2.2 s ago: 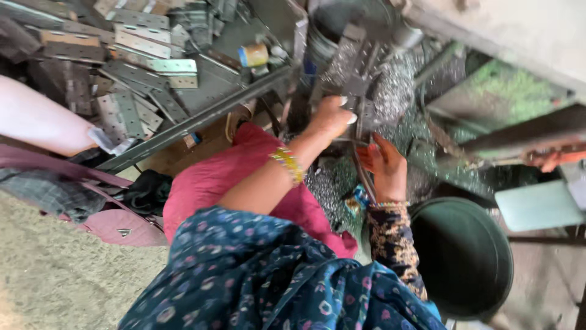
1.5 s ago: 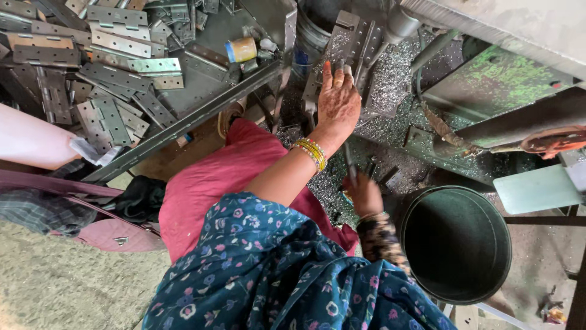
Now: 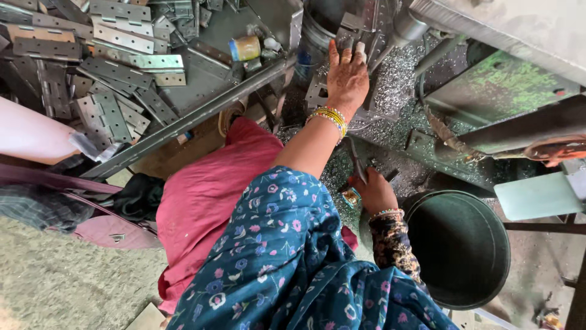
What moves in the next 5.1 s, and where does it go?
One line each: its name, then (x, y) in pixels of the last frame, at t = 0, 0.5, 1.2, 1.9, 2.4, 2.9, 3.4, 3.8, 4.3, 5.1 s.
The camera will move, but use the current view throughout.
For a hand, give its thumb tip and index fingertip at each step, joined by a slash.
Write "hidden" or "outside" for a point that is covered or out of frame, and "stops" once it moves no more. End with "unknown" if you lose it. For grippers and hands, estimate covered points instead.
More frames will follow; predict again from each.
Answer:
steel hinge: (368, 41) (360, 68) (355, 90) (358, 73) (362, 57) (370, 41) hidden hidden hidden hidden
steel hinge: (209, 57) (209, 57) (209, 57) (209, 57) (209, 57) (209, 57) (219, 60) (226, 62) (295, 54) (362, 67)
left hand: (359, 71)/(360, 56) (356, 100)/(352, 77) (354, 109)/(345, 91) (351, 96)/(348, 81) (355, 83)/(354, 77) (360, 77)/(356, 68) (221, 65)/(223, 44) (218, 61)/(218, 50) (291, 64)/(292, 53) (356, 96)/(351, 81)
right hand: (351, 184)/(359, 184) (351, 177)/(364, 172) (345, 172)/(359, 172) (345, 183)/(356, 182) (349, 185)/(360, 185) (347, 183)/(356, 184) (350, 181)/(359, 180) (355, 181)/(363, 180) (349, 175)/(359, 174) (340, 184)/(351, 181)

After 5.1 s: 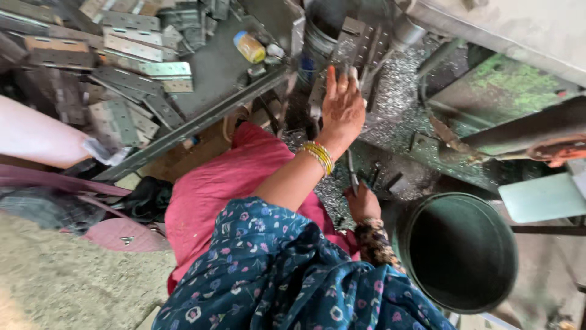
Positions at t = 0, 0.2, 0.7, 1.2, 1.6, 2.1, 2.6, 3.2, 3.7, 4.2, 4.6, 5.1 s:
bent metal lever handle: (353, 172) (361, 164) (355, 169) (353, 174) (355, 164) stops
steel hinge: (364, 72) (366, 56) (372, 48) (371, 52) (356, 95) (364, 84) (362, 91) (362, 88) (355, 96) (360, 93) (359, 82) (360, 83)
left hand: (359, 100)/(354, 86) (355, 96)/(355, 83) (360, 83)/(359, 69) (366, 75)/(365, 62) (349, 125)/(345, 101) (368, 101)/(357, 89) (363, 114)/(358, 98) (371, 112)/(369, 85) (355, 117)/(352, 103) (362, 117)/(366, 101) (356, 103)/(351, 99) (354, 106)/(349, 99)
right hand: (344, 188)/(355, 185) (355, 185)/(369, 184) (353, 186)/(360, 186) (348, 189)/(354, 188) (350, 179)/(364, 178) (350, 175)/(363, 174) (352, 175)/(366, 174) (351, 181)/(365, 181) (349, 178)/(363, 180) (348, 176)/(362, 179) (351, 177)/(363, 179) (353, 184)/(362, 186)

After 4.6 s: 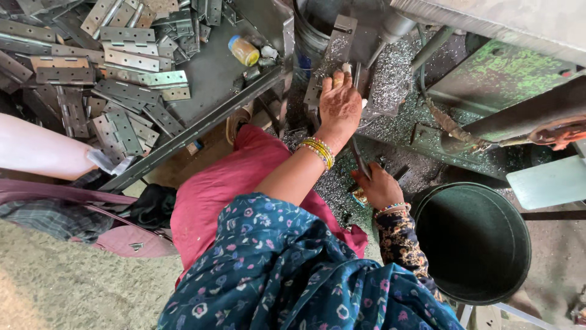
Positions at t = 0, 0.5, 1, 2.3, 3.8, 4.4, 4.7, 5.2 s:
steel hinge: (356, 78) (357, 78) (360, 66) (366, 47) hidden hidden hidden hidden
shiny steel hinge: (165, 86) (165, 86) (165, 86) (165, 86) (244, 69) (355, 91) (360, 72) (360, 67)
left hand: (355, 99)/(349, 95) (353, 102)/(347, 95) (355, 90)/(349, 80) (358, 69)/(354, 56) (262, 51)/(261, 47) (355, 115)/(348, 104) (359, 100)/(353, 92) (354, 100)/(353, 92)

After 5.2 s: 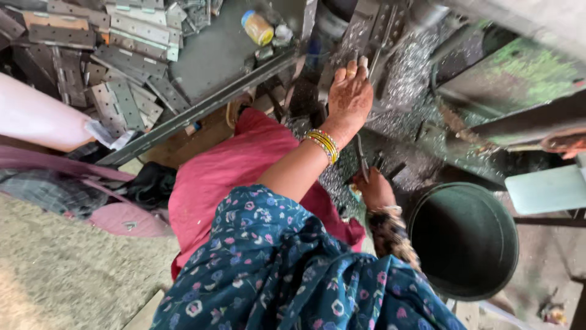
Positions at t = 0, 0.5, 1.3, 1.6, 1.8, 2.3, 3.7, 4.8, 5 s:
shiny steel hinge: (375, 57) (384, 38) (377, 45) (378, 46) (378, 47) (382, 43) hidden (370, 67) (373, 60)
left hand: (363, 91)/(361, 82) (363, 73)/(363, 62) (371, 56)/(372, 38) (372, 53)/(374, 45) (372, 55)/(372, 43) (368, 58)/(372, 46) (375, 81)/(371, 82) (356, 88)/(356, 82) (364, 81)/(361, 65)
right hand: (359, 174)/(367, 175) (360, 175)/(371, 173) (359, 176)/(372, 175) (354, 175)/(365, 176) (364, 171)/(377, 168) (359, 174)/(374, 171) (351, 169)/(368, 168) (353, 178)/(365, 178) (348, 180)/(357, 176)

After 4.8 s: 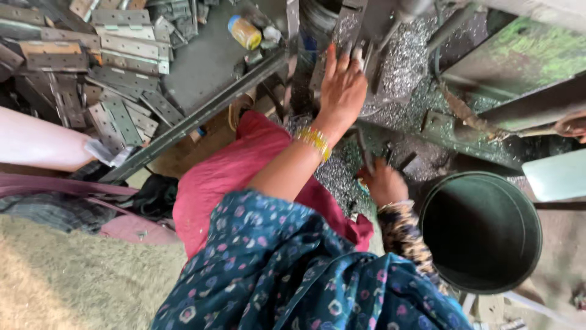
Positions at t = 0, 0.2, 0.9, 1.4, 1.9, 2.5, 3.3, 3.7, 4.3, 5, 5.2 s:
shiny steel hinge: (368, 57) (371, 50) (377, 29) hidden hidden hidden hidden hidden hidden hidden hidden
steel hinge: hidden hidden hidden hidden (151, 43) (194, 50) (363, 71) (369, 56) (374, 40) (380, 27) (379, 24)
left hand: (356, 80)/(356, 73) (364, 72)/(360, 56) (368, 56)/(363, 47) (270, 75)/(258, 56) (184, 74)/(165, 49) (182, 53)/(187, 44) (369, 114)/(366, 86) (363, 78)/(356, 62) (367, 72)/(363, 57) (369, 54)/(366, 43) (368, 49)/(366, 33)
right hand: (361, 173)/(373, 172) (356, 175)/(365, 170) (365, 175)/(375, 172) (387, 159)/(394, 148) (389, 153)/(394, 147) (373, 154)/(380, 147) (365, 158)/(378, 146) (364, 165)/(376, 153) (358, 171)/(367, 170) (367, 171)/(379, 171) (355, 175)/(364, 174)

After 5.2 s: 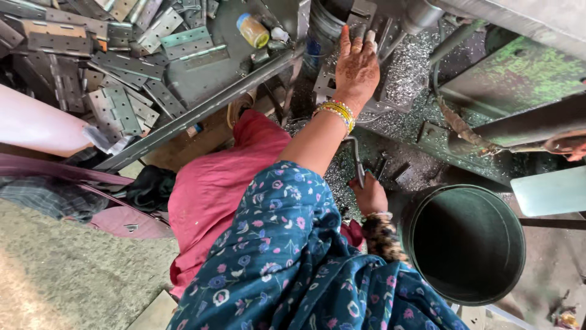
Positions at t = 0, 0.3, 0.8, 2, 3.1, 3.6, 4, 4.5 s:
bent metal lever handle: (358, 163) (367, 150) (367, 150) (362, 161) (360, 161) (367, 154) stops
steel hinge: (383, 35) (367, 77) (376, 70) (373, 55) (385, 33) hidden hidden hidden
greenish steel hinge: (187, 43) (187, 43) (187, 43) (187, 43) (187, 43) (178, 46) (171, 48) (369, 69)
left hand: (370, 58)/(370, 42) (363, 105)/(354, 79) (382, 82)/(377, 78) (365, 80)/(362, 71) (373, 61)/(371, 46) (200, 44)/(186, 22) (184, 49)/(171, 40) (368, 107)/(371, 94)
right hand: (349, 180)/(358, 180) (378, 152)/(387, 143) (371, 154)/(383, 142) (358, 179)/(365, 179) (358, 177)/(363, 177) (384, 153)/(392, 148) (379, 156)/(385, 152) (374, 158)/(381, 153)

